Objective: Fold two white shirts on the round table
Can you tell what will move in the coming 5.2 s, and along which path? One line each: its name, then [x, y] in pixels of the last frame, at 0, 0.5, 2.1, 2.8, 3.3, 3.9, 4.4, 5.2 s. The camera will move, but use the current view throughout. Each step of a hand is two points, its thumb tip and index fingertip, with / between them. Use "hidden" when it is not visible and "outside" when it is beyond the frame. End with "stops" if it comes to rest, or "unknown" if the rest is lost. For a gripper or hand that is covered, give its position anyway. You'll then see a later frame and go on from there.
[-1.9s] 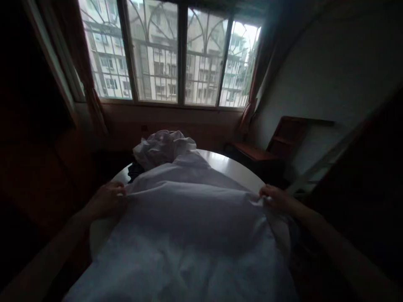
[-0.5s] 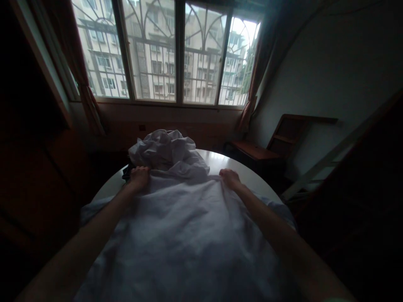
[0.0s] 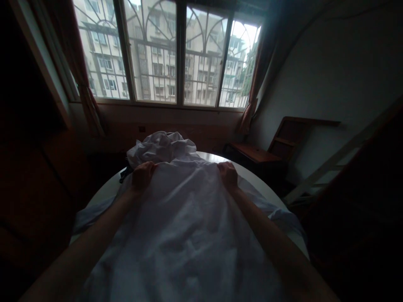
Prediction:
white long-sleeved shirt: [186, 231] [186, 227] [187, 230] [190, 222] [187, 229] [188, 229] [186, 235] [174, 243]
left hand: [157, 166]/[154, 170] [175, 170]/[172, 171] [174, 175]/[173, 176] [172, 160]/[167, 166] [151, 170]/[146, 173] [144, 163]/[144, 164] [143, 170]/[141, 172] [106, 171]/[109, 171]
right hand: [217, 167]/[216, 169] [199, 167]/[202, 169] [198, 157]/[196, 161] [212, 156]/[214, 158] [221, 174]/[227, 179] [236, 165]/[236, 168] [237, 185]/[246, 190] [284, 215]/[284, 214]

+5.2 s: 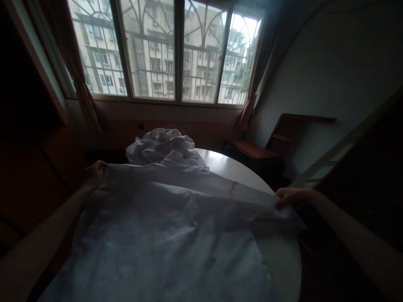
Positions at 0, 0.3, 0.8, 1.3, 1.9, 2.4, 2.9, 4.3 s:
white long-sleeved shirt: [173, 232] [177, 229] [178, 241] [178, 237] [177, 234] [179, 225] [184, 235] [184, 235]
left hand: [106, 166]/[109, 167] [103, 163]/[106, 163] [109, 172]/[108, 175] [134, 179]/[141, 169] [157, 173]/[157, 174] [169, 167]/[162, 154] [178, 192]/[179, 181] [155, 209]/[162, 200]
right hand: [276, 206]/[276, 206] [287, 178]/[282, 178] [292, 178]/[292, 185] [242, 180]/[242, 180] [199, 198]/[201, 195] [201, 165]/[208, 153] [197, 192]/[199, 181] [198, 201]/[197, 191]

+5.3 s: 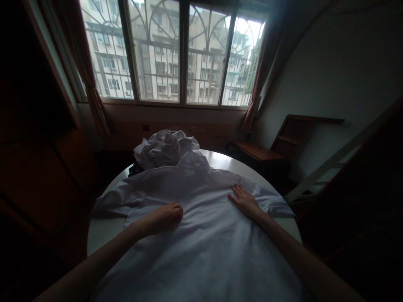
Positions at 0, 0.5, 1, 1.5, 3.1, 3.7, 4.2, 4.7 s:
white long-sleeved shirt: [192, 232] [186, 228] [187, 220] [189, 219] [193, 232] stops
left hand: [180, 216]/[181, 221] [179, 166]/[179, 166] unknown
right hand: [229, 195]/[231, 187] [199, 190]/[194, 181] [172, 235]/[164, 212] [158, 290]/[145, 281] unknown

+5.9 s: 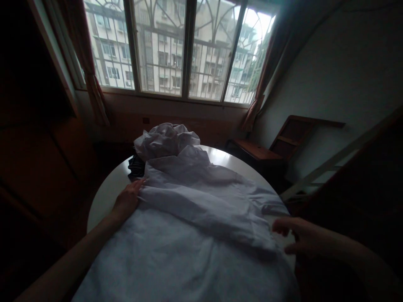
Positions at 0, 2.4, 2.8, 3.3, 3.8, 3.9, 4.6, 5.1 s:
left hand: [137, 194]/[145, 181] [129, 204]/[134, 200] [132, 206]/[138, 204] [142, 191]/[141, 194] [141, 196]/[147, 186] [143, 197]/[146, 185] [128, 208]/[134, 201] [129, 206]/[133, 206]
right hand: [283, 239]/[277, 229] [267, 239]/[277, 248] [252, 230]/[257, 233] [250, 232]/[258, 236] [250, 231]/[258, 236] [251, 230]/[259, 235] [217, 199]/[218, 199] [155, 167]/[156, 169]

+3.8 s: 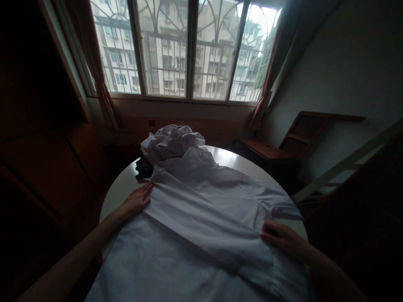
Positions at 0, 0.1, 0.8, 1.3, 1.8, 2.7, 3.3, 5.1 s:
left hand: [148, 196]/[154, 187] [150, 197]/[153, 186] [136, 209]/[142, 201] [137, 206]/[141, 207] [136, 207]/[139, 209] [131, 204]/[137, 196] [135, 201]/[139, 192] unknown
right hand: [259, 233]/[268, 239] [260, 233]/[268, 239] [223, 200]/[224, 200] [161, 169]/[162, 171] [161, 168]/[162, 169] [163, 173]/[164, 164] [250, 244]/[261, 247] unknown

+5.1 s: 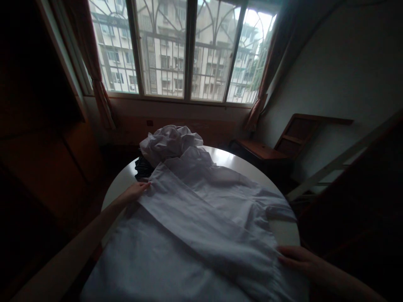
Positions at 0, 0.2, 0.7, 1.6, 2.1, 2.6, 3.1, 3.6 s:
white long-sleeved shirt: hidden [196, 231] [194, 230] [194, 219] [191, 212] [194, 218] [194, 220] [195, 224]

